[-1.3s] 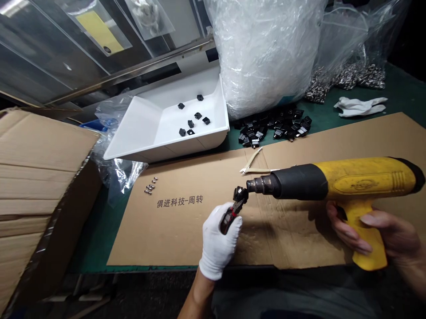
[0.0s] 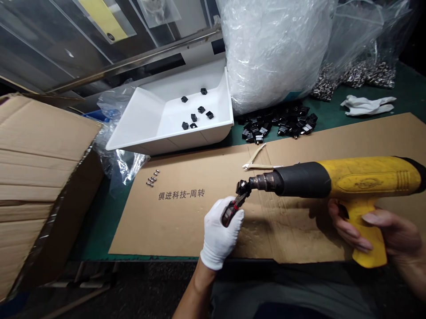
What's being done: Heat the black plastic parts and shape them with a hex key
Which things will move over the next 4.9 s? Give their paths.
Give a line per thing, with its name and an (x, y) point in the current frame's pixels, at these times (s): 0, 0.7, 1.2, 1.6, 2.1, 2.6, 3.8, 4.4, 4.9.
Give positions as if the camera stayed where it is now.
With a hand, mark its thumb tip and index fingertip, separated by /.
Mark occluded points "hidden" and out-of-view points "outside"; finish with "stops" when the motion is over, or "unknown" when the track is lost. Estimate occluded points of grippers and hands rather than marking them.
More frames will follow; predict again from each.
yellow heat gun: (355, 180) outside outside outside outside outside outside hidden hidden
red and black pliers: (234, 206) (232, 208) (234, 214) (235, 221) (237, 229) (243, 249) (239, 241) (243, 254) (249, 260)
black plastic part: (243, 188) (242, 190) (242, 195) (243, 200) (243, 206) (257, 228) (251, 223) (247, 231) (250, 239)
metal hex key: hidden (314, 179) (314, 179) (314, 179) (306, 176) hidden (275, 220) (260, 225) (256, 228)

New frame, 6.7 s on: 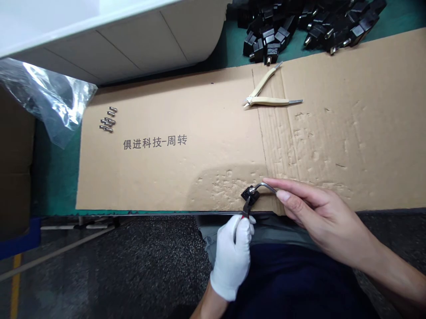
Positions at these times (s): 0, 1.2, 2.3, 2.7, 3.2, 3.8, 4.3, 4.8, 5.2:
red and black pliers: (244, 214) (244, 218) (244, 219) (245, 218) (245, 220) (247, 228) (246, 225) (232, 213) (235, 221)
black plastic part: (250, 195) (253, 199) (253, 200) (254, 200) (253, 204) (255, 207) (257, 201) (245, 188) (247, 199)
metal hex key: (272, 189) (277, 190) (273, 186) (273, 185) (274, 189) (277, 197) (285, 197) (287, 184) (282, 195)
small metal insert: (252, 190) (254, 193) (253, 195) (254, 195) (253, 198) (256, 202) (257, 195) (247, 180) (247, 191)
left hand: (243, 218)/(253, 228) (247, 223)/(249, 231) (247, 224)/(249, 230) (247, 223)/(249, 230) (247, 224)/(249, 228) (252, 233)/(253, 224) (252, 236)/(247, 215) (242, 222)/(243, 226) (235, 229)/(247, 243)
right hand: (279, 194)/(264, 182) (283, 194)/(267, 184) (281, 192)/(265, 182) (282, 191)/(265, 183) (281, 192)/(264, 184) (286, 202)/(267, 194) (297, 205)/(271, 193) (300, 194)/(264, 177) (296, 204)/(260, 182)

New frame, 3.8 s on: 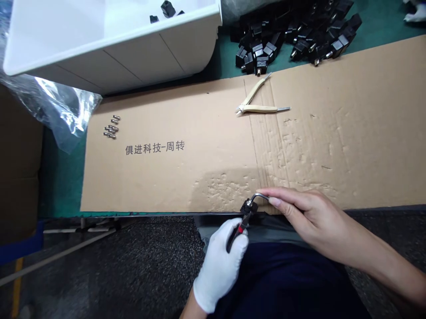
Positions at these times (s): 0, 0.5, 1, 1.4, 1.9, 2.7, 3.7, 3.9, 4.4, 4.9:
red and black pliers: (241, 228) (240, 225) (225, 213) (227, 220) (230, 222) (241, 217) (244, 213) (246, 213) (246, 215) (248, 217)
black plastic part: (249, 208) (250, 202) (237, 190) (239, 200) (242, 203) (244, 197) (247, 197) (249, 196) (249, 196) (252, 196)
metal hex key: (267, 198) (271, 197) (267, 186) (263, 195) (266, 198) (259, 193) (261, 201) (263, 200) (262, 199) (270, 196)
small metal insert: (250, 203) (250, 196) (239, 182) (238, 192) (242, 195) (243, 191) (249, 191) (251, 191) (251, 191) (256, 191)
left hand: (245, 232)/(248, 224) (244, 235)/(241, 215) (232, 221)/(235, 225) (225, 226)/(239, 241) (223, 226)/(242, 240) (234, 216)/(253, 233) (246, 214)/(256, 234) (246, 215)/(254, 235) (248, 216)/(255, 231) (252, 220)/(256, 229)
right hand: (274, 203)/(258, 195) (281, 205)/(259, 194) (276, 195)/(249, 180) (272, 203)/(246, 184) (277, 204)/(251, 192) (264, 196)/(249, 189) (264, 216)/(259, 196) (265, 216)/(260, 198) (265, 210)/(258, 197) (273, 202)/(263, 193)

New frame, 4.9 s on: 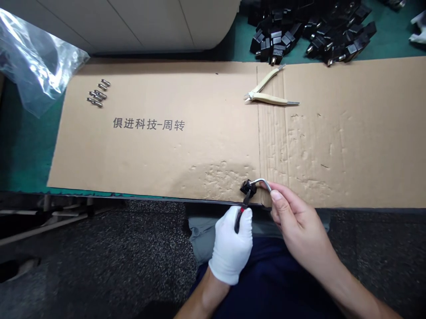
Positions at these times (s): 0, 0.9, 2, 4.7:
red and black pliers: (242, 209) (241, 209) (237, 205) (193, 115)
metal hex key: (269, 188) (270, 180) (267, 176) (310, 154)
small metal insert: (252, 183) (256, 182) (254, 175) (300, 137)
left hand: (246, 211)/(248, 221) (244, 212)/(246, 221) (240, 207)/(243, 224) (202, 123)/(189, 117)
right hand: (273, 193)/(261, 185) (272, 181)/(263, 185) (267, 173)/(269, 188) (321, 156)/(294, 172)

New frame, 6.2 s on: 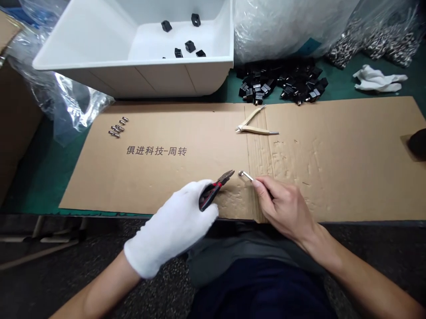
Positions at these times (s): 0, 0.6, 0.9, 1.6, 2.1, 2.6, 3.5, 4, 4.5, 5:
red and black pliers: (217, 186) (228, 183) (233, 180) (232, 182) (227, 177) (231, 177) (231, 176) (225, 174) (209, 210) (207, 218)
metal hex key: (251, 179) (274, 173) (276, 174) (267, 174) (264, 172) (264, 166) (264, 165) (277, 160) (273, 160) (269, 160)
cream-handled cutters: (250, 125) (250, 125) (250, 125) (250, 125) (250, 125) (250, 125) (250, 125) (250, 125) (247, 124) (245, 142)
small metal insert: (241, 174) (248, 172) (249, 172) (247, 172) (245, 168) (247, 168) (247, 166) (243, 161) (211, 183) (207, 194)
left hand: (213, 203)/(222, 197) (222, 199)/(222, 197) (226, 198)/(221, 194) (227, 195)/(223, 192) (221, 191)/(219, 185) (225, 190)/(220, 187) (227, 187)/(228, 177) (231, 184)/(225, 175) (200, 210)/(225, 217) (201, 215)/(218, 231)
right hand: (258, 185)/(252, 186) (278, 180)/(273, 179) (279, 181)/(273, 182) (271, 177)/(263, 181) (267, 177)/(262, 183) (266, 169)/(267, 184) (267, 168)/(272, 185) (281, 163)/(274, 168) (254, 147)/(253, 117) (246, 149)/(246, 147)

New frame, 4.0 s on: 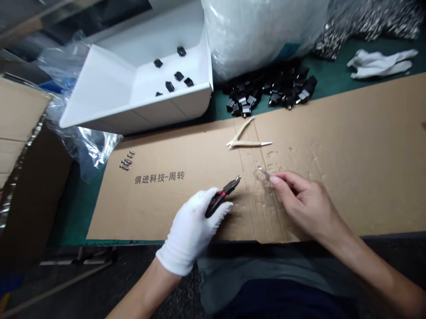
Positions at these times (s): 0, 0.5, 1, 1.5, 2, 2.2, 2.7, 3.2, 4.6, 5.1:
red and black pliers: (222, 194) (207, 237) (210, 241) stops
metal hex key: (269, 176) (261, 179) (253, 182) (245, 185) stops
cream-handled cutters: (241, 140) (239, 141) (244, 157) (221, 215) (218, 215) (214, 215) (221, 215) (221, 215) (216, 215) (214, 216)
small metal insert: (238, 178) (207, 208) (209, 215) stops
left hand: (228, 205)/(222, 195) (196, 239)/(224, 242) (205, 238)/(221, 255) (208, 238)/(223, 259) stops
right hand: (274, 179)/(270, 183) (248, 162)/(242, 133) (233, 171)/(238, 166) (216, 223)/(219, 216) (212, 220)/(217, 219) (209, 222)/(212, 221) (219, 221)/(220, 213) (220, 220)/(219, 212) (215, 226)/(225, 239) (208, 220)/(221, 235)

